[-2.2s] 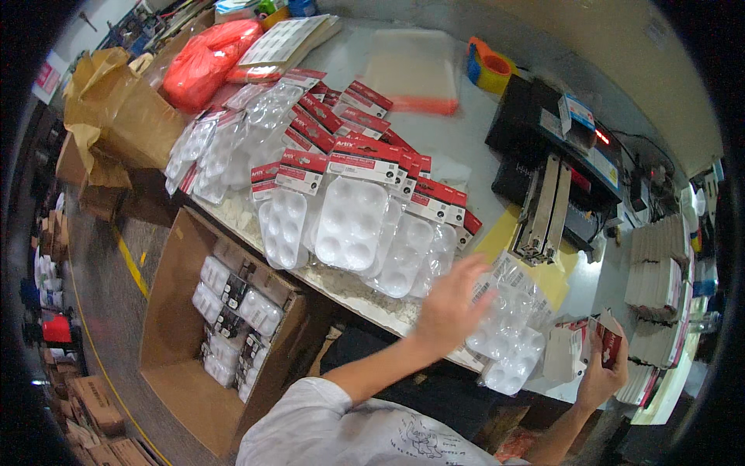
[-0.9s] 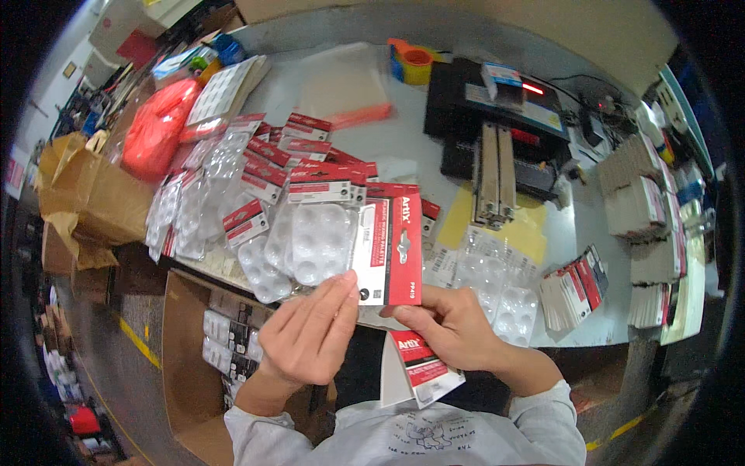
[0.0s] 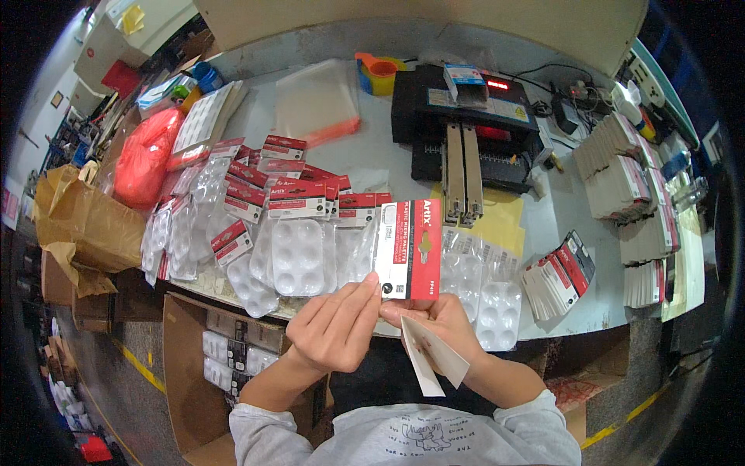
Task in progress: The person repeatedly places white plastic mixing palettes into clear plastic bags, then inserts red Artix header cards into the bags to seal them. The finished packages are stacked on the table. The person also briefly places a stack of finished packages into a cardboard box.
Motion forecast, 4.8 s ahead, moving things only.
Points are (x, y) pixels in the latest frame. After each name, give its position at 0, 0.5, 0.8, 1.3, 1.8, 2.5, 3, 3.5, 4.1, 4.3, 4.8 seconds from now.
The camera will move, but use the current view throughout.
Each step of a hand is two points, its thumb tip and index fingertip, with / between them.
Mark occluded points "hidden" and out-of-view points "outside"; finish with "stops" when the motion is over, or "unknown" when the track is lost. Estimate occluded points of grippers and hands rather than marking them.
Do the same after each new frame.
packaged palette with red header: (382, 252) (385, 252) (400, 264) (429, 276) (388, 227) (419, 237) (462, 252) (473, 255) (469, 251) (468, 243) (452, 241)
red Artix header card: (431, 355) (414, 353) (464, 357) (454, 392) (431, 376) (416, 352) (446, 333) (465, 341) (468, 340) (468, 349) (463, 352)
left hand: (368, 301)/(369, 289) (379, 301)/(376, 291) (389, 305)/(391, 288) (393, 313)/(396, 290) (368, 259)/(372, 243) (408, 266)/(407, 252) (438, 279)/(444, 263) (442, 276)/(461, 250) (442, 274)/(455, 245) (443, 272)/(461, 242) (437, 275)/(457, 244)
right hand: (388, 306)/(377, 306) (397, 299)/(392, 298) (404, 322)/(401, 309) (407, 330)/(402, 321) (411, 307)/(415, 308) (427, 290)/(434, 289) (460, 278)/(465, 271) (476, 274)/(477, 270) (468, 267)/(465, 271) (476, 273)/(469, 278) (464, 278)/(464, 282)

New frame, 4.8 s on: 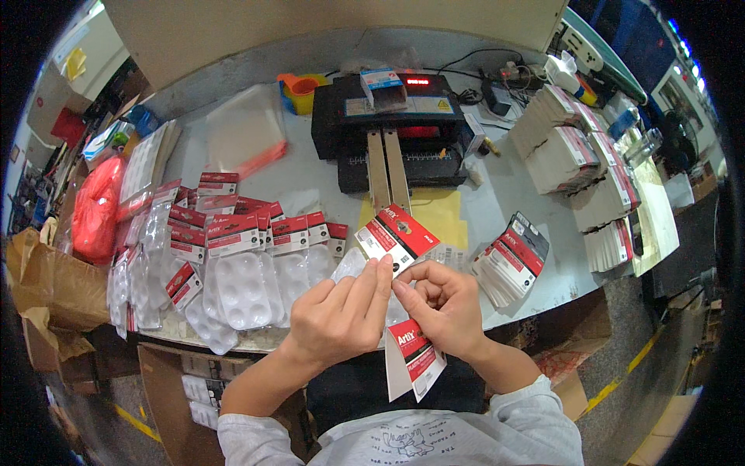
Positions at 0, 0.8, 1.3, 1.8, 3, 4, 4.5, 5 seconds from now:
packaged palette with red header: (382, 250) (383, 255) (380, 255) (150, 285) (289, 291) stops
red Artix header card: (412, 359) (413, 355) (420, 350) (589, 353) (466, 333) (426, 252) (418, 264) (393, 250)
bagged white palette: hidden hidden hidden (401, 292) (397, 289) (398, 316) (409, 320) (391, 300)
left hand: (368, 288)/(380, 256) (369, 291)/(380, 258) (372, 284)/(378, 253) (132, 266)/(127, 269) (391, 265)/(376, 264) (391, 307)/(400, 305) (395, 308)/(399, 308) (356, 287)/(362, 285)
right hand: (397, 286)/(399, 290) (411, 286)/(412, 282) (411, 276)/(408, 279) (609, 330)/(611, 327) (461, 298)/(440, 324) (426, 274)/(439, 250) (419, 295)/(422, 274) (430, 284)/(426, 296)

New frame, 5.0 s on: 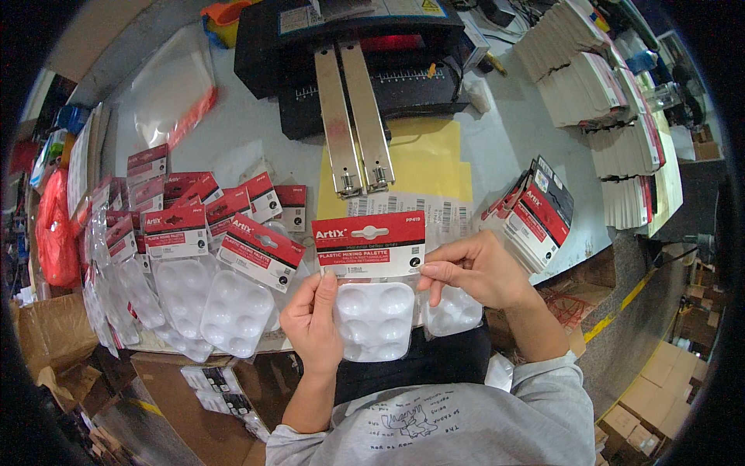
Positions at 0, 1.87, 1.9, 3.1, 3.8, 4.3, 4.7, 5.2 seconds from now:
red Artix header card: (369, 246) (239, 243) (234, 237) (223, 230) stops
bagged white palette: (374, 319) (207, 297) (202, 292) (196, 280) (196, 280) (196, 280) (196, 280) hidden
red Artix header card: (538, 217) (531, 207) (529, 205) (474, 258) (383, 252) (366, 251) (347, 176) (169, 205)
bagged white palette: (452, 309) (452, 309) (452, 309) (422, 320) (379, 324) (379, 327) (368, 260) (221, 261)
left hand: (327, 277)/(335, 269) (269, 281)/(231, 229) (260, 278)/(222, 226) (399, 299)/(402, 284) (340, 283)/(348, 281) (324, 279)/(336, 291) (314, 208)/(324, 227) (215, 225)/(188, 216)
right hand: (426, 266)/(421, 280) (506, 245)/(550, 169) (506, 245)/(550, 168) (449, 287)/(452, 222) (429, 256)/(440, 232) (424, 273)/(422, 279) (403, 194)/(398, 200) (510, 241)/(554, 180)

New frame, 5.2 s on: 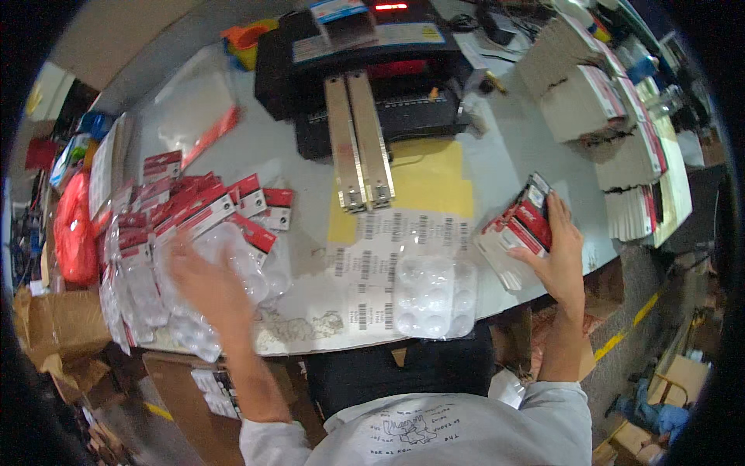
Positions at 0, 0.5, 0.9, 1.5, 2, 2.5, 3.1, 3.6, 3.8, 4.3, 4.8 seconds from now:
red Artix header card: (196, 212) (245, 204) stops
bagged white palette: (239, 266) (287, 261) (287, 261) (287, 261) (287, 261) hidden hidden hidden hidden hidden hidden
red Artix header card: (526, 227) (532, 232) (412, 274) (380, 259) (349, 198) (260, 217) (276, 224) stops
bagged white palette: (425, 296) (413, 297) (398, 339) (382, 323) (372, 264) (281, 278) (288, 286) stops
red Artix header card: hidden hidden hidden hidden (527, 228) (527, 228) (524, 242) (416, 272) (411, 273) (374, 253) (348, 199)
bagged white palette: hidden (447, 302) (447, 302) (447, 302) (447, 302) (447, 302) (427, 320) (392, 333) (395, 327) (377, 317) (370, 263)
left hand: (235, 233)/(210, 224) (383, 263)/(378, 261) (383, 300)/(392, 300) (345, 282)/(357, 288) (328, 221)/(336, 236) (258, 242)/(233, 236) (402, 285)/(409, 283) (378, 298)/(382, 306) (378, 295)/(380, 299) (336, 276)/(350, 280) (328, 219)/(337, 236)
right hand: (510, 254)/(552, 194) (518, 252)/(544, 210) (412, 293)/(425, 265) (426, 282)/(428, 286) (406, 214)/(401, 225) (523, 225)/(557, 183) (503, 259)/(522, 222) (410, 292)/(422, 268) (405, 293)/(419, 262) (422, 276)/(419, 283) (403, 213)/(400, 223)

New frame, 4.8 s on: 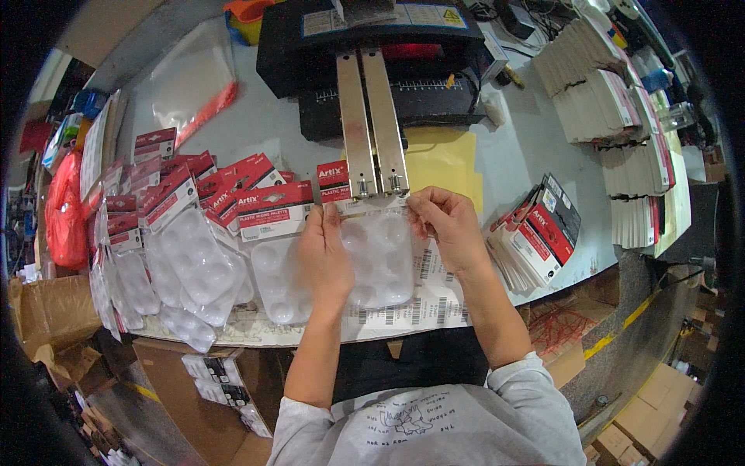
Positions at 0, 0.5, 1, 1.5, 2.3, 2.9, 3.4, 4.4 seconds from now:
red Artix header card: (355, 186) (356, 185) (253, 204) hidden hidden hidden hidden hidden
bagged white palette: (378, 259) (380, 261) (288, 282) hidden hidden hidden hidden hidden
stack of bagged white palettes: hidden hidden hidden hidden (523, 388) (511, 380) (539, 395) outside
left hand: (332, 206)/(340, 225) (327, 204)/(337, 224) (242, 225)/(230, 224) (272, 206)/(258, 162) (245, 225)/(231, 199) (264, 247)/(242, 208) (348, 257)/(317, 194) (336, 454)/(384, 380)
right hand: (412, 204)/(408, 214) (409, 198)/(405, 207) (427, 250)/(422, 266) (579, 403)/(573, 403) (517, 380)/(535, 400) (520, 383)/(529, 389) (536, 407)/(536, 411) (415, 464)/(416, 465)

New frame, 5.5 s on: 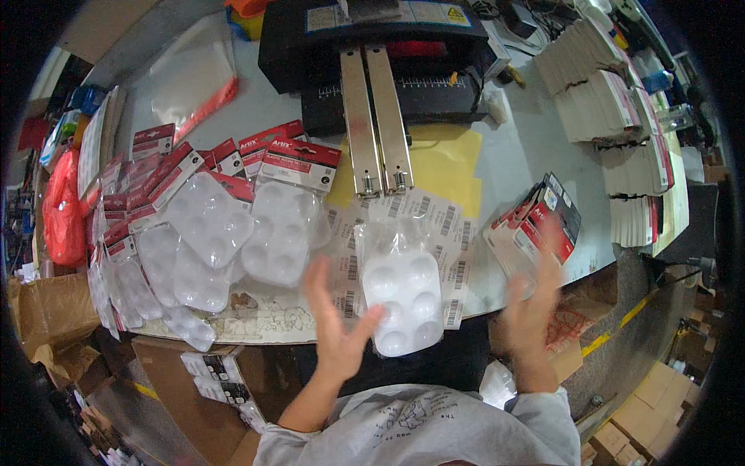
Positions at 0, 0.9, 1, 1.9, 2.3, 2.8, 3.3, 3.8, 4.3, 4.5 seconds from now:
red Artix header card: (538, 231) (526, 240) (516, 255) (379, 243) (371, 224) (363, 179) (200, 191) (245, 174) stops
bagged white palette: (403, 303) (391, 325) (400, 328) (377, 318) (381, 308) (383, 267) (236, 250) (279, 237) stops
red Artix header card: hidden hidden hidden hidden hidden (539, 236) (528, 229) (522, 257) (428, 257) (422, 265)
bagged white palette: hidden hidden hidden hidden hidden (415, 306) (415, 306) (422, 334) (400, 329) (400, 334)
left hand: (380, 301)/(331, 261) (363, 278)/(374, 261) (378, 285)/(394, 272) (331, 272)/(342, 270) (330, 252)/(339, 264) (331, 208)/(338, 231) (271, 240)/(256, 238) (382, 284)/(379, 265) (386, 289)/(390, 286) (385, 292)/(387, 290)
right hand: (508, 270)/(544, 225) (518, 255)/(545, 219) (491, 273)/(509, 231) (431, 272)/(429, 281) (423, 243)/(423, 263) (415, 198)/(411, 211) (515, 261)/(560, 194) (498, 278)/(516, 220) (418, 283)/(438, 255) (411, 290)/(429, 257)

